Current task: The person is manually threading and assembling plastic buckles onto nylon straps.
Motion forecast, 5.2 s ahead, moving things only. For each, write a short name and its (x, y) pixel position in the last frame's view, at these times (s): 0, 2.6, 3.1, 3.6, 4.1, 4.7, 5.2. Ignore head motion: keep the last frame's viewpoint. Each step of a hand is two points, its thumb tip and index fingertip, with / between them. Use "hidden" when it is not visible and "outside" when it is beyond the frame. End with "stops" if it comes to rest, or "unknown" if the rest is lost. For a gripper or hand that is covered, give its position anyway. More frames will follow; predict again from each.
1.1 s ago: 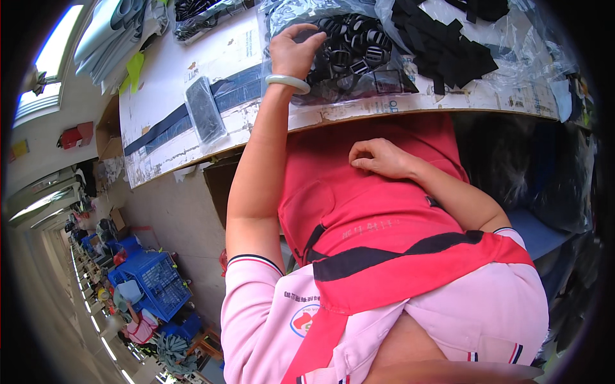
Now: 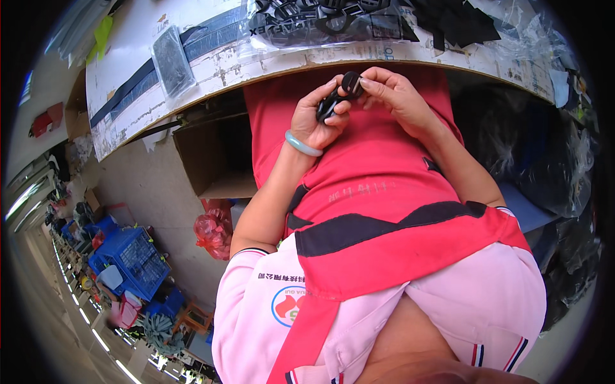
handful of black plastic buckles: (328, 106) (343, 123) (350, 124) (343, 127) (341, 123) (327, 101) (331, 106)
black nylon strap: hidden hidden hidden hidden (454, 16) (377, 110) (373, 106)
black plastic buckle: hidden (353, 96) (355, 101) (351, 100) (352, 95) (348, 82) (349, 85)
left hand: (328, 80)/(339, 81) (345, 99)/(359, 103) (354, 101)/(367, 106) (348, 102)/(362, 103) (348, 98)/(351, 107) (348, 94)/(349, 92) (346, 96)/(343, 88)
right hand: (365, 83)/(358, 89) (361, 92)/(359, 97) (474, 43)/(475, 21) (442, 26)/(447, 20) outside (370, 97)/(372, 110) (365, 81)/(363, 88)

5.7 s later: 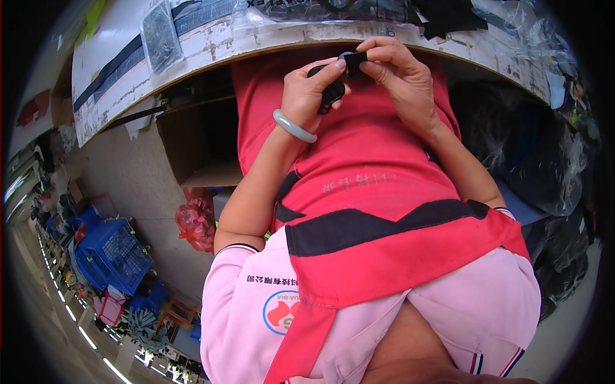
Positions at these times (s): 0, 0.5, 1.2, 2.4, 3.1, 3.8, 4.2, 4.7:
handful of black plastic buckles: (331, 91) (316, 77) (320, 101) (326, 111) (318, 113) (335, 107) (327, 88) (326, 90)
black nylon strap: (359, 60) (356, 78) (353, 97) hidden hidden hidden hidden hidden
black nylon strap: hidden hidden hidden hidden hidden (457, 52) (385, 103) (386, 94)
black plastic buckle: (347, 60) (343, 58) (356, 83) hidden hidden hidden hidden hidden
black plastic buckle: hidden hidden hidden hidden (333, 82) (354, 79) (350, 64) (349, 66)
left hand: (339, 63)/(345, 65) (338, 64)/(339, 57) (350, 94)/(353, 81) (338, 92)/(334, 87) (323, 82)/(333, 90) (349, 82)/(355, 89) (347, 77)/(351, 67) (347, 80)/(347, 68)
right hand: (363, 67)/(361, 55) (363, 77)/(370, 86) (362, 72)/(358, 80) (303, 76)/(291, 61) (407, 41)/(406, 31) (454, 28)/(451, 24) (367, 71)/(364, 87) (369, 61)/(368, 79)

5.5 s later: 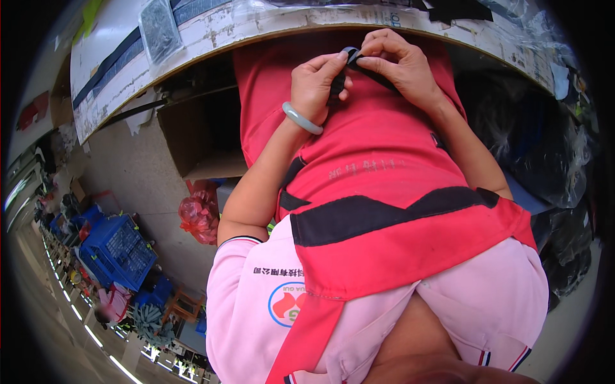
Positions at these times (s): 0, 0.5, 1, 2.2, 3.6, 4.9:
handful of black plastic buckles: (337, 86) (324, 70) hidden (323, 86) (335, 75) (332, 78)
black nylon strap: (373, 73) (363, 70) (359, 80) hidden hidden hidden
black nylon strap: hidden hidden hidden hidden (407, 85) (396, 95)
black plastic buckle: (349, 56) (351, 53) (359, 69) hidden hidden hidden
left hand: (342, 56)/(349, 60) (347, 59)/(347, 54) (350, 77)/(354, 68) (351, 92)/(337, 50) (361, 77)/(356, 60) (350, 71)/(349, 62)
right hand: (363, 59)/(359, 49) (364, 57)/(364, 51) (367, 58)/(363, 63) (336, 82)/(335, 79) (392, 59)/(384, 48) (372, 61)/(372, 68)

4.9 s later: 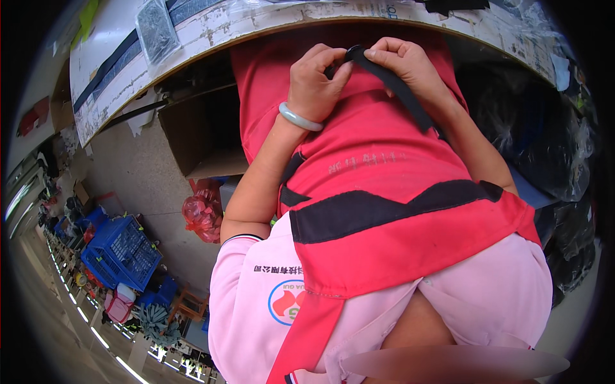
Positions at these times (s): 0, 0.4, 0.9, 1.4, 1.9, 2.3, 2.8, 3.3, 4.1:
handful of black plastic buckles: (331, 71) (330, 73) (330, 75) (316, 64) (317, 74) (319, 81) (320, 90) (317, 84) (321, 87)
black nylon strap: (396, 86) (387, 76) (364, 43) (355, 60) (356, 79) (358, 75) (354, 33) hidden hidden
black plastic buckle: (354, 53) (355, 54) (343, 45) (344, 46) (358, 66) (361, 76) (344, 54) hidden hidden
left hand: (348, 64)/(347, 54) (353, 63)/(351, 52) (339, 45)/(340, 44) (342, 54)/(341, 47) (348, 72)/(351, 63) (352, 78)/(356, 69) (320, 51)/(325, 43) (294, 44)/(330, 55) (317, 54)/(332, 58)
right hand: (370, 53)/(370, 61) (368, 43)/(356, 45) (373, 44)/(368, 39) (358, 47)/(358, 52) (364, 58)/(360, 60) (364, 52)/(360, 52) (367, 19)/(366, 13) (328, 78)/(319, 56) (441, 10)/outside

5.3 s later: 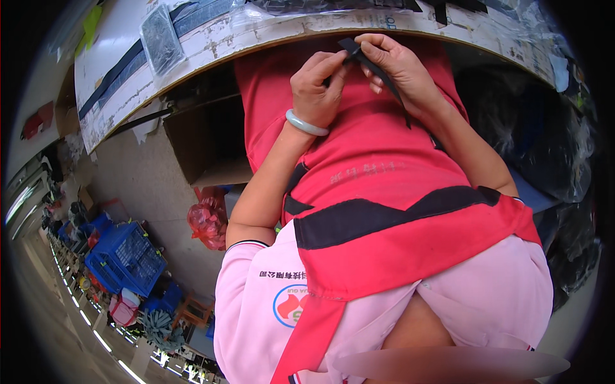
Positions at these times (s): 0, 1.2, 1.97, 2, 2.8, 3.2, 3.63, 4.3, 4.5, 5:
handful of black plastic buckles: (328, 81) (318, 76) hidden hidden (329, 97) (333, 97) (337, 97) (341, 88) (332, 66) hidden
black nylon strap: (384, 79) (355, 63) (358, 68) (359, 64) hidden hidden hidden hidden hidden hidden
black nylon strap: hidden hidden hidden hidden hidden hidden hidden outside outside (383, 36)
black plastic buckle: (352, 55) (349, 51) (363, 84) (365, 85) hidden hidden hidden hidden hidden hidden
black plastic buckle: hidden hidden hidden hidden hidden hidden (348, 81) (361, 68) (344, 35) (351, 38)
left hand: (345, 67)/(346, 54) (342, 62)/(343, 52) (351, 83)/(357, 77) (351, 84)/(357, 78) (319, 59)/(339, 59) (338, 75)/(337, 84) (343, 73)/(349, 86) (355, 65)/(360, 74) (336, 37)/(344, 43) (356, 45)/(366, 54)
right hand: (369, 45)/(361, 54) (364, 48)/(363, 53) (367, 49)/(366, 47) (367, 47)/(367, 45) (333, 82)/(334, 84) (346, 82)/(346, 81) outside outside outside (369, 15)/(367, 24)

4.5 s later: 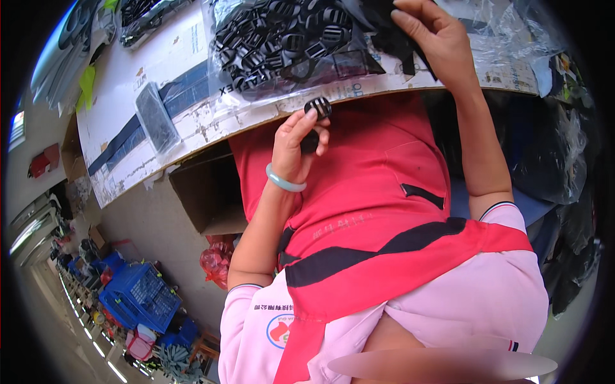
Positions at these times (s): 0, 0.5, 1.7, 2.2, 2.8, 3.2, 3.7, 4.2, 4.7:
handful of black plastic buckles: (309, 142) hidden hidden hidden (303, 156) (305, 147) hidden hidden hidden
black nylon strap: (415, 43) (352, 109) (348, 124) (344, 121) (349, 143) (324, 126) (318, 132) (312, 139) (322, 159)
black plastic buckle: (318, 108) (325, 111) (322, 113) (325, 115) (318, 120) (311, 114) (314, 119) (316, 129) (323, 147)
left hand: (310, 113)/(319, 116) (329, 119)/(340, 124) (328, 124)/(328, 123) (327, 126)/(329, 125) (312, 129)/(323, 118) (307, 118)/(313, 112) (310, 128)/(307, 118) (310, 132)/(308, 123) (319, 150)/(318, 143)
right hand: (397, 19)/(393, 9) (337, 90)/(337, 97) (331, 102)/(325, 91) (332, 100)/(325, 91) (330, 120)/(324, 119) (331, 124)/(328, 122) (327, 126)/(323, 111) (323, 133)/(315, 122) (330, 142)/(330, 145)

